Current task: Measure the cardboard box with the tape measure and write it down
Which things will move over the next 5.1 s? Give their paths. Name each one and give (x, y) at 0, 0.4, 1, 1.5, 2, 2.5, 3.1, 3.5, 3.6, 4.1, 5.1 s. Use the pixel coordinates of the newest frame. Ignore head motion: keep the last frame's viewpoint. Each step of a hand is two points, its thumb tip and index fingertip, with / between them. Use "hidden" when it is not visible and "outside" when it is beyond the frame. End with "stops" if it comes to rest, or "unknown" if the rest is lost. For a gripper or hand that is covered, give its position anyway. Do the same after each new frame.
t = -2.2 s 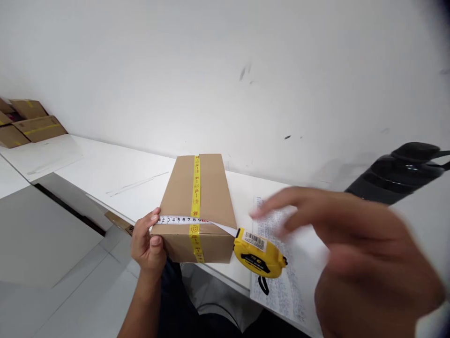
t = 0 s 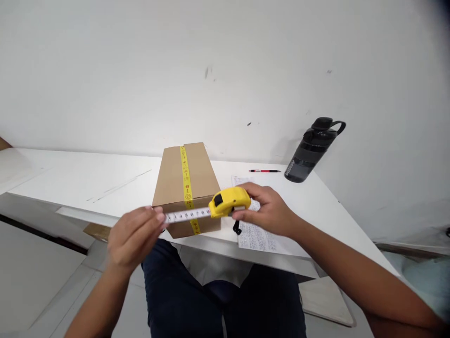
yellow tape measure: (230, 201) (249, 248) (254, 192) (240, 183) stops
red and black pen: (265, 171) (265, 171) (265, 171) (269, 168) (275, 177) (276, 177) (277, 179) (278, 180) (277, 179) (279, 180) (282, 182)
left hand: (167, 223)/(167, 221) (239, 270)/(233, 253) (263, 194)/(255, 189) (244, 175)/(242, 181) stops
right hand: (230, 219)/(226, 200) (254, 259)/(250, 245) (270, 173)/(271, 166) (269, 171)/(272, 172) (262, 183)/(263, 188) (261, 182)/(273, 195) (261, 185)/(271, 196) (261, 183)/(271, 195) (261, 183)/(272, 196) (262, 184)/(273, 196) (265, 185)/(278, 194)

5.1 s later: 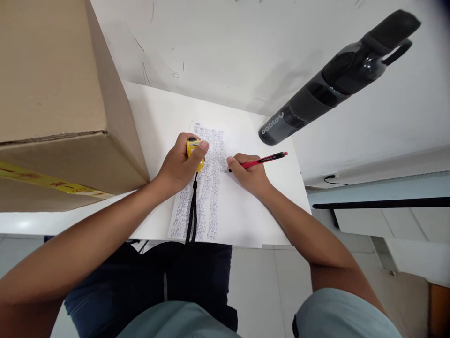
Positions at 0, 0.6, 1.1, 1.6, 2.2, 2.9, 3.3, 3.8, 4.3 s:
yellow tape measure: (195, 153) (194, 153) (200, 162) outside (127, 16) (78, 52) (97, 70) hidden hidden
red and black pen: (257, 161) (256, 175) (229, 143) (220, 155) stops
left hand: (204, 142)/(198, 144) (200, 141)/(196, 142) (212, 168)/(205, 143) outside unknown
right hand: (228, 158)/(242, 173) (236, 155)/(235, 159) (241, 148)/(238, 138) outside (154, 9)/outside (105, 60)/(119, 10) (119, 78)/(130, 26) unknown

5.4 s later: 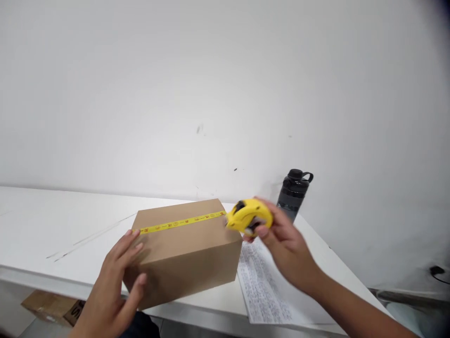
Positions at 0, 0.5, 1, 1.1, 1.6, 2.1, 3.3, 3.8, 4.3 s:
cardboard box with yellow tape: (183, 252) (185, 241) stops
yellow tape measure: (249, 217) (215, 275) (251, 216) (251, 215) (258, 218) (258, 218) (256, 217) (259, 217) (283, 298)
right hand: (256, 222)/(252, 199) (231, 286)/(205, 238) (260, 215)/(249, 198) (260, 216)/(249, 199) (265, 223)/(255, 200) (268, 224)/(257, 201) (266, 220)/(257, 200) (270, 220)/(262, 198) (303, 307)/(292, 271)

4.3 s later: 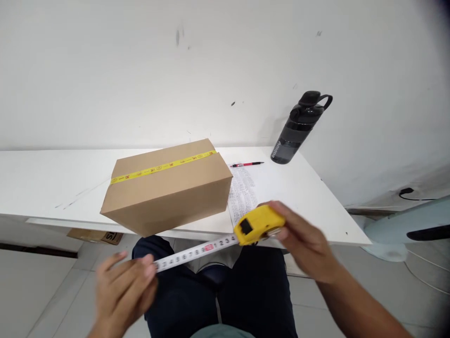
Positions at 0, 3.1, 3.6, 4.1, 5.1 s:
cardboard box with yellow tape: (167, 187) (169, 182) (161, 184) (150, 187) (150, 187)
yellow tape measure: (259, 224) (234, 242) (184, 268) (179, 251) (242, 191)
right hand: (276, 229)/(271, 202) (245, 234)/(232, 216) (200, 259)/(185, 237) (199, 252)/(184, 225) (226, 199)/(249, 176)

